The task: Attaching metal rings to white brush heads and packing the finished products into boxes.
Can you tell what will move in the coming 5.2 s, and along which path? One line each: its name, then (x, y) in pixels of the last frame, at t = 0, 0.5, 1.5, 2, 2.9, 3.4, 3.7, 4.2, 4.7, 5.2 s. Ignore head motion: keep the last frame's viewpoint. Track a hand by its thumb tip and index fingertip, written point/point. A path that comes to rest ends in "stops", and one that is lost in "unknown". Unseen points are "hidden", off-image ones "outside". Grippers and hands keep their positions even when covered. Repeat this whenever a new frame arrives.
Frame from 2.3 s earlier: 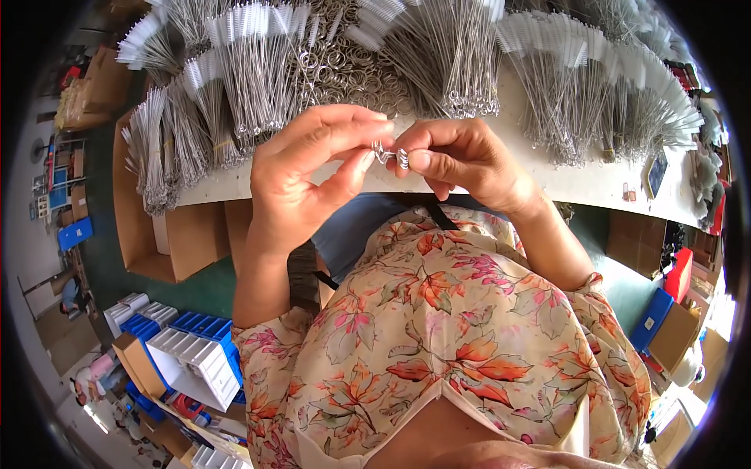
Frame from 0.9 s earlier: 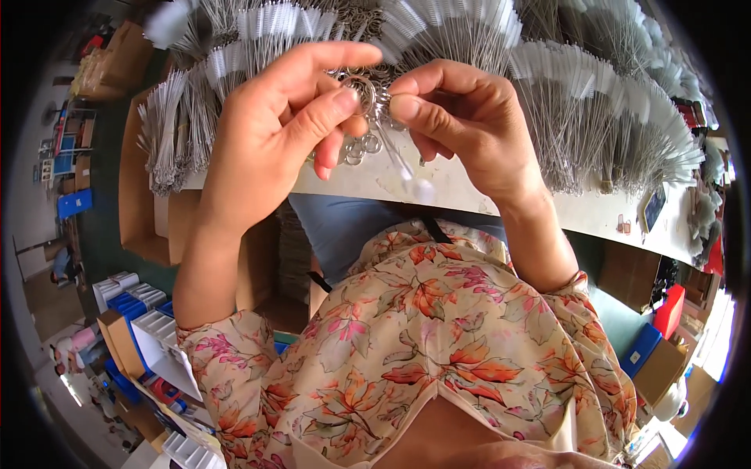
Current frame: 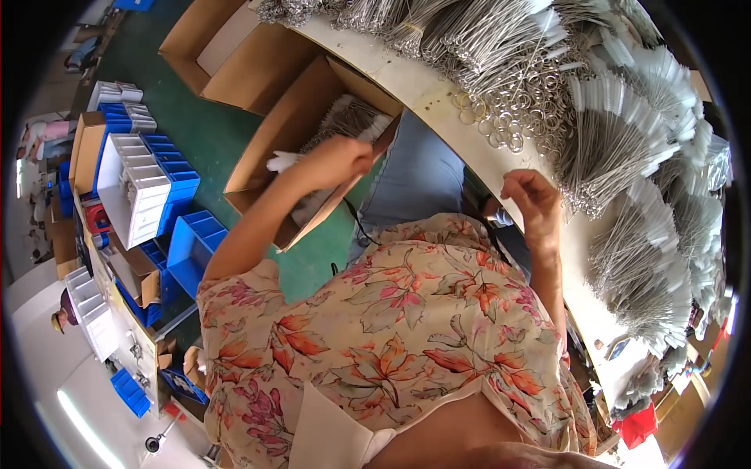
set of white wire brushes on a metal ring: (307, 157) (343, 108) hidden hidden hidden hidden hidden hidden hidden hidden
bunch of large white wire brushes: hidden hidden hidden hidden (693, 209) (709, 220) (698, 167) (660, 84) (676, 149) (715, 185)
left hand: (369, 162)/(367, 166) (363, 110)/(364, 103) outside outside outside outside outside outside/(408, 5) (372, 22)/(390, 26) (451, 32)/(466, 49)
right hand: (511, 184)/(508, 179) (504, 183)/(502, 179) (681, 180)/(679, 175) (665, 139)/(666, 140) (691, 219)/(692, 216) (710, 219)/(709, 222) (700, 181)/(698, 177) (664, 110)/(660, 114) (670, 154)/(677, 167) (719, 167)/(713, 166)

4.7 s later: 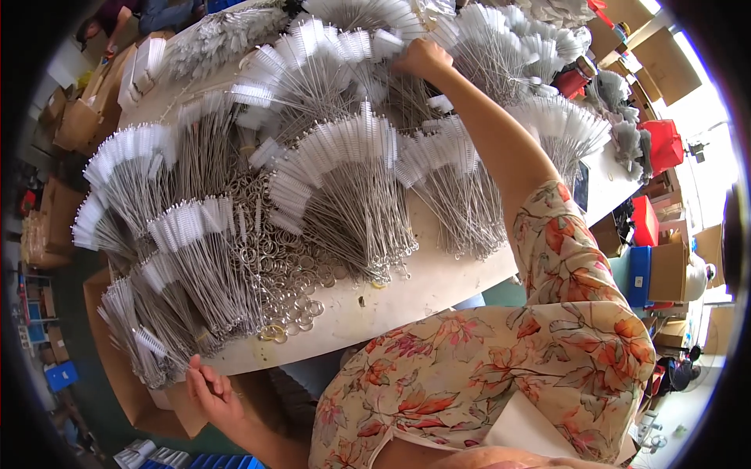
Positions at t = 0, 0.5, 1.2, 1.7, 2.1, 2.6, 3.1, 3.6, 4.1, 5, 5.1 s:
bunch of large white wire brushes: (394, 49) (435, 15) (365, 329) (484, 211) (455, 313) (413, 274) (425, 271) (339, 301) (326, 317) (380, 295) (380, 295)
metal ring: hidden hidden hidden hidden hidden (308, 252) (327, 301) (314, 309) (311, 304) (325, 331) (325, 331)
left hand: (189, 373)/(194, 356) (205, 356)/(219, 345) (349, 294)/(346, 295) (380, 326)/(376, 315) (386, 337)/(378, 333) (309, 271)/(306, 268) (317, 324)/(313, 309) (314, 342)/(299, 326) (306, 338)/(296, 315) (231, 243)/(224, 244) (225, 238)/(221, 237)
right hand: (396, 63)/(414, 55) (416, 1)/(414, 11) (371, 249)/(350, 257) (437, 268)/(439, 268) (404, 333)/(405, 339) (378, 297)/(378, 295) (349, 340)/(340, 339) (336, 339)/(328, 336) (328, 342)/(327, 336) (357, 196)/(354, 185) (353, 172)/(356, 155)

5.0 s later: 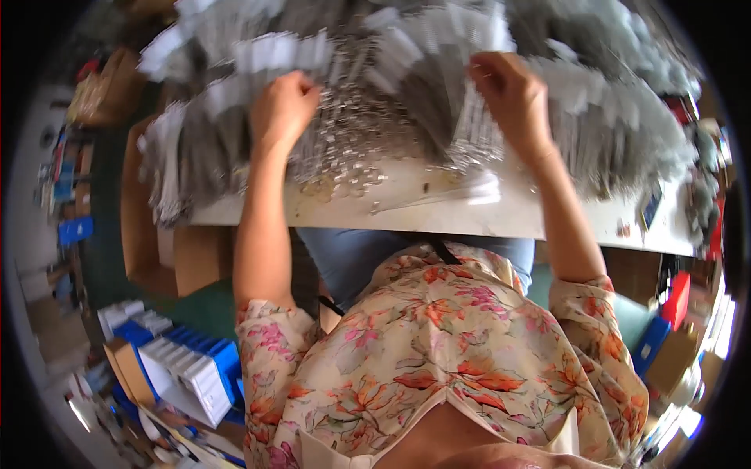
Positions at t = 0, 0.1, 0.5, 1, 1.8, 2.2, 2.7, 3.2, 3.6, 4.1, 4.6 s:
bunch of large white wire brushes: (444, 196) (444, 196) (444, 196) (444, 196) (444, 196) (444, 196) (444, 196) (444, 196) (444, 196) (444, 196) (476, 201)
bunch of thin white wire brushes: hidden (318, 49) (164, 95) (189, 120) (180, 112) (211, 112) (405, 78) (445, 222) (450, 196) (463, 244) (399, 219)
left hand: (319, 86)/(310, 87) (317, 75)/(312, 76) (181, 114)/(182, 116) (192, 135)/(189, 143) (182, 140)/(192, 130) (215, 145)/(233, 138) (435, 138)/(446, 122) (476, 157)/(479, 145) (467, 238)/(447, 96) (440, 247)/(427, 215) (378, 204)/(374, 203)
right hand: (472, 79)/(473, 68) (474, 60)/(480, 50) (478, 34)/(479, 30) (633, 58)/(621, 54) (629, 111)/(622, 104) (635, 140)/(638, 136) (622, 66)/(607, 61) (519, 123)/(494, 119) (451, 188)/(443, 190) (474, 234)/(472, 239) (414, 222)/(411, 214)

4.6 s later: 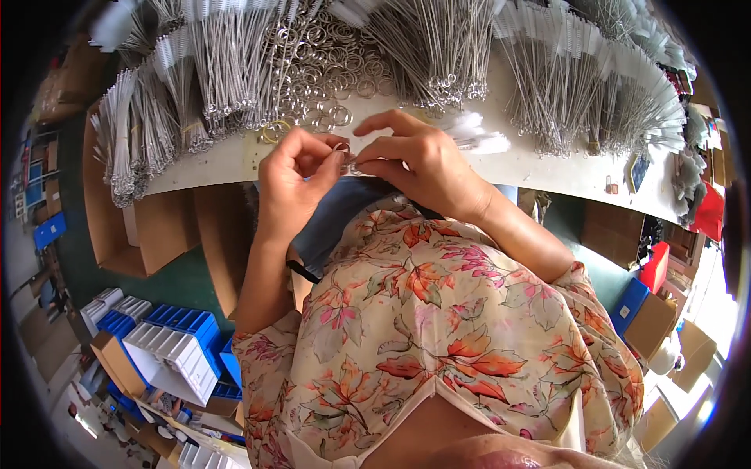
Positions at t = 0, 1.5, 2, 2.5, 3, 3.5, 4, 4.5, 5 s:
bunch of large white wire brushes: (452, 141) (375, 143) (343, 141) (341, 122) (194, 202) (246, 224) (270, 205) hidden hidden
metal ring: (341, 154) (342, 100) (330, 95) (322, 82) (141, 125) hidden hidden hidden hidden
bunch of thin white wire brushes: (361, 165) (375, 143) (343, 141) (341, 122) (186, 216) (248, 223) (271, 205) hidden hidden
left hand: (336, 149)/(331, 149) (343, 109)/(352, 66) (314, 78)/(322, 70) (299, 76)/(310, 69) (109, 161)/(135, 131) (277, 203)/(276, 204) (267, 211)/(270, 208) (106, 51)/(109, 43) outside
right hand: (380, 167)/(375, 158) (377, 122)/(370, 120) (368, 95)/(356, 94) (360, 89)/(347, 87) (288, 122)/(287, 108) (356, 166)/(353, 163) (356, 160)/(354, 157) (364, 156)/(358, 149) outside

